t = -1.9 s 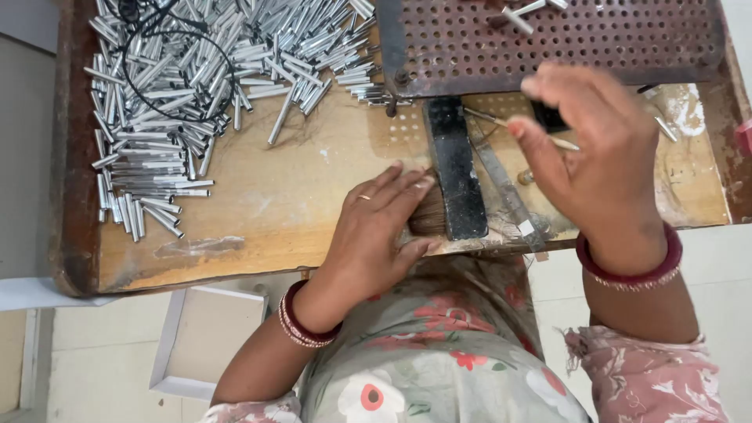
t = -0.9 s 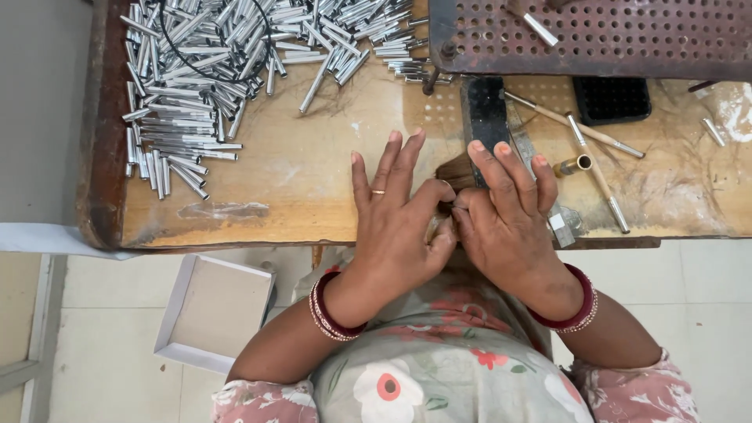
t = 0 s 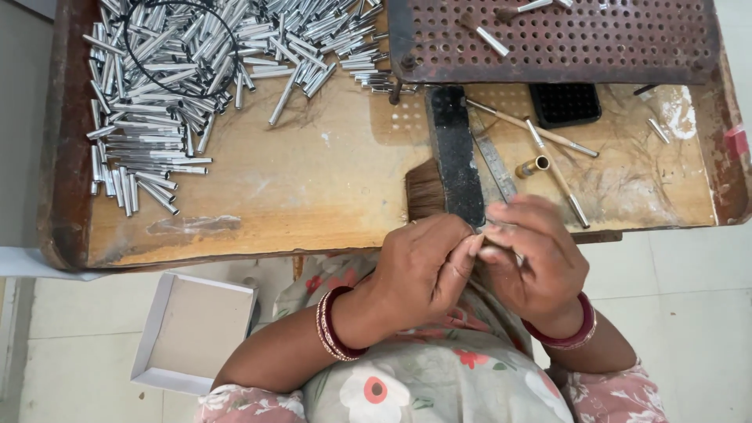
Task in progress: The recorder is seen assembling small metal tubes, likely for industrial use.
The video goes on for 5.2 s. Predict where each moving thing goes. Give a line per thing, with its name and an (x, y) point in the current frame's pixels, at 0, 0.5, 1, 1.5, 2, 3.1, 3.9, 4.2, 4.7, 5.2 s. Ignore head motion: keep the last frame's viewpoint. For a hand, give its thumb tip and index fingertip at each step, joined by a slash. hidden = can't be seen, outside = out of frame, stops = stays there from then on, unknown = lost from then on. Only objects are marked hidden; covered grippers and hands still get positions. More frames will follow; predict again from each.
small brass cup mould: (533, 166) (533, 166) (533, 166) (543, 165) (553, 164) (554, 165) (544, 162) stops
tuft of brown bristles: (479, 235) (467, 220) (537, 225) (544, 169) hidden (540, 164) (540, 161) (551, 179) (532, 231) (526, 234)
left hand: (477, 240)/(467, 247) (447, 220)/(442, 235) (477, 222)/(472, 236) (523, 176)/(557, 119) (524, 188)/(560, 107) (415, 177)/(406, 173) (419, 185)/(407, 182) (464, 193)/(455, 172) (522, 229)/(515, 230) (522, 235)/(518, 234)
right hand: (478, 246)/(495, 231) (526, 206)/(552, 175) (545, 220)/(546, 216) (558, 162)/(558, 164) (521, 210)/(560, 144) (516, 172)/(539, 161) (531, 162)/(546, 156) (562, 176)/(565, 174) (560, 240)/(550, 221) (524, 234)/(533, 226)

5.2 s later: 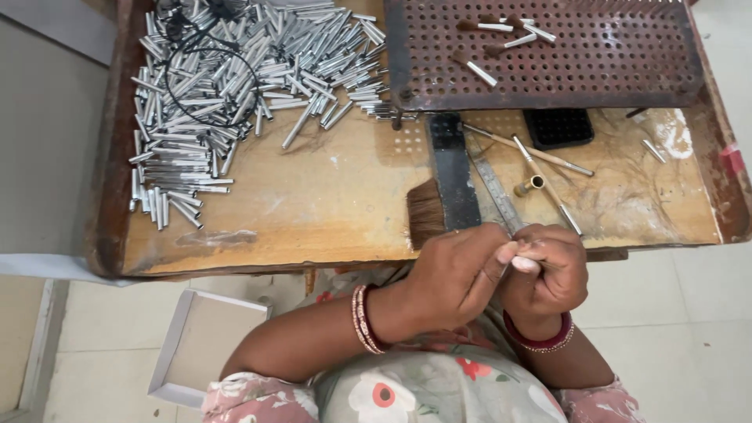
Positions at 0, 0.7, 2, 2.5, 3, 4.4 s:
silver metal tube: hidden hidden (493, 269) (484, 267) (487, 269) (432, 226)
tuft of brown bristles: (515, 250) (533, 245) (515, 272) (513, 269) (510, 271) hidden
left hand: (509, 251)/(506, 251) (339, 120)/(328, 106) (467, 266)/(470, 255) (472, 267)/(467, 256) (476, 276)/(474, 265) (442, 238)/(436, 233)
right hand: (514, 251)/(523, 244) (542, 239)/(546, 236) (510, 275)/(525, 264) (515, 280)/(532, 252) (506, 305)/(510, 255) (559, 209)/(567, 198)

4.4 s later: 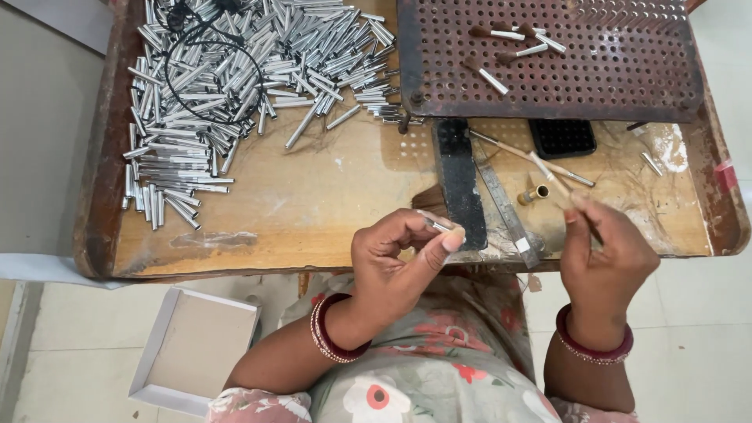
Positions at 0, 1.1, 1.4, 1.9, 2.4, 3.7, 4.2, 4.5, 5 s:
wooden stick with metal tube ends: (566, 195) (545, 188) stops
silver metal tube: (439, 227) (488, 293) (490, 290) (502, 290) (534, 278) (517, 59) stops
tuft of brown bristles: hidden hidden hidden (490, 275) (522, 262) hidden hidden hidden hidden
tuft of brown bristles: hidden hidden hidden hidden hidden hidden hidden (423, 237) (462, 243)
left hand: (450, 239)/(443, 234) (470, 261)/(471, 269) (472, 262)/(476, 270) (496, 293)/(493, 283) (496, 324)/(483, 300) (428, 260)/(433, 206) (385, 230)/(354, 185) (420, 252)/(415, 226) (433, 250)/(424, 225)
right hand: (563, 215)/(572, 204) (487, 302)/(498, 291) (491, 301)/(502, 288) (493, 308)/(518, 292) (542, 279)/(542, 270) (484, 229)/(491, 212) (434, 237)/(431, 226) (434, 232)/(442, 230) (478, 249)/(489, 242)

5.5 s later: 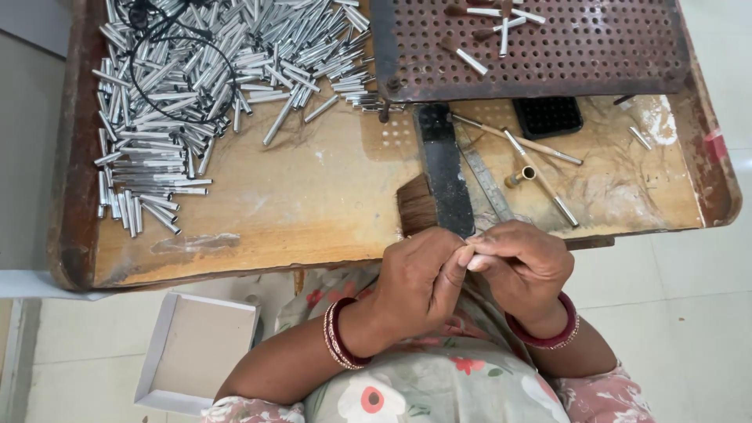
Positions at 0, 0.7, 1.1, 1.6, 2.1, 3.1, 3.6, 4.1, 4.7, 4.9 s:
small brass cup mould: (522, 176) (522, 176) (528, 175) (537, 172) (553, 176) (541, 180) (526, 179) stops
tuft of brown bristles: (471, 243) (515, 239) (531, 176) (535, 172) (543, 172) (530, 177) (532, 171) (546, 204) (531, 247) (509, 241)
left hand: (470, 253)/(464, 258) (475, 232)/(469, 241) (515, 191)/(535, 126) (512, 191)/(554, 111) (440, 188)/(419, 206) (401, 195)/(379, 173) (419, 196)/(403, 175) (491, 220)/(482, 183) (508, 244)/(504, 249) (501, 241)/(496, 249)
right hand: (472, 261)/(479, 241) (529, 230)/(533, 227) (544, 174)/(543, 172) (521, 205)/(546, 150) (510, 185)/(537, 168) (504, 185)/(529, 170) (521, 176)/(538, 161) (573, 202)/(562, 196) (524, 258)/(528, 225) (502, 244)/(513, 235)

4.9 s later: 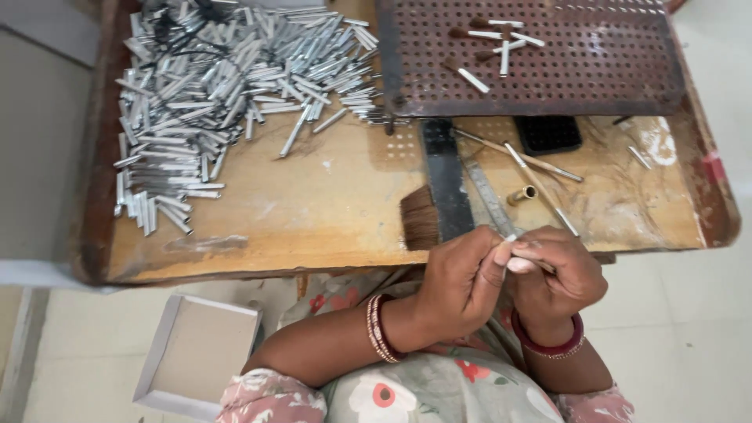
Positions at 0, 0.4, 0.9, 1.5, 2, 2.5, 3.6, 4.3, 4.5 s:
wooden stick with metal tube ends: (542, 190) (542, 190) (542, 190) (542, 190) (542, 190) (542, 190) (542, 190) (515, 257) (509, 254)
silver metal tube: hidden hidden hidden (501, 260) (497, 261) (494, 262) (494, 241) (439, 212) (445, 218)
tuft of brown bristles: (516, 250) (562, 239) (539, 239) (519, 265) (516, 263) (523, 266) hidden hidden hidden
left hand: (507, 250)/(503, 257) (309, 114)/(315, 101) (373, 151)/(381, 115) (484, 261)/(493, 249) (486, 266)/(492, 249) (489, 267)/(482, 251) (489, 250)/(493, 239) (439, 219)/(440, 214) (449, 228)/(445, 223)
right hand: (509, 254)/(520, 246) (579, 242)/(579, 232) (556, 238)/(555, 232) (531, 264)/(529, 257) (502, 271)/(518, 254) (521, 304)/(534, 232) (509, 258)/(517, 241) (517, 257)/(528, 252) (511, 255)/(523, 249)

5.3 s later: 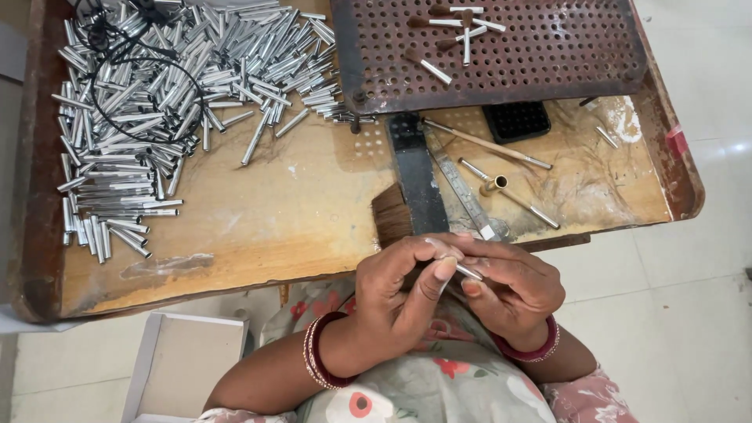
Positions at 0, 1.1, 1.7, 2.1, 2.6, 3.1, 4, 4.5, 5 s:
silver metal tube: (466, 271) hidden (518, 263) (510, 270) (527, 183) (519, 138) (499, 40) stops
tuft of brown bristles: hidden (452, 243) (511, 244) (499, 252) (505, 168) hidden hidden hidden hidden
tuft of brown bristles: hidden hidden hidden hidden hidden hidden (410, 235) (455, 256) (517, 187)
left hand: (451, 269)/(445, 254) (458, 269)/(459, 273) (486, 304)/(479, 279) (483, 317)/(462, 295) (425, 256)/(426, 231) (428, 267)/(382, 191) (388, 251)/(386, 238) (450, 260)/(446, 261) (464, 209)/(454, 151)
right hand: (467, 283)/(475, 262) (457, 281)/(462, 273) (517, 270)/(532, 264) (518, 272)/(518, 264) (538, 188)/(546, 182) (443, 249)/(449, 233) (422, 236)/(428, 232) (455, 255)/(469, 254) (533, 185)/(533, 187)

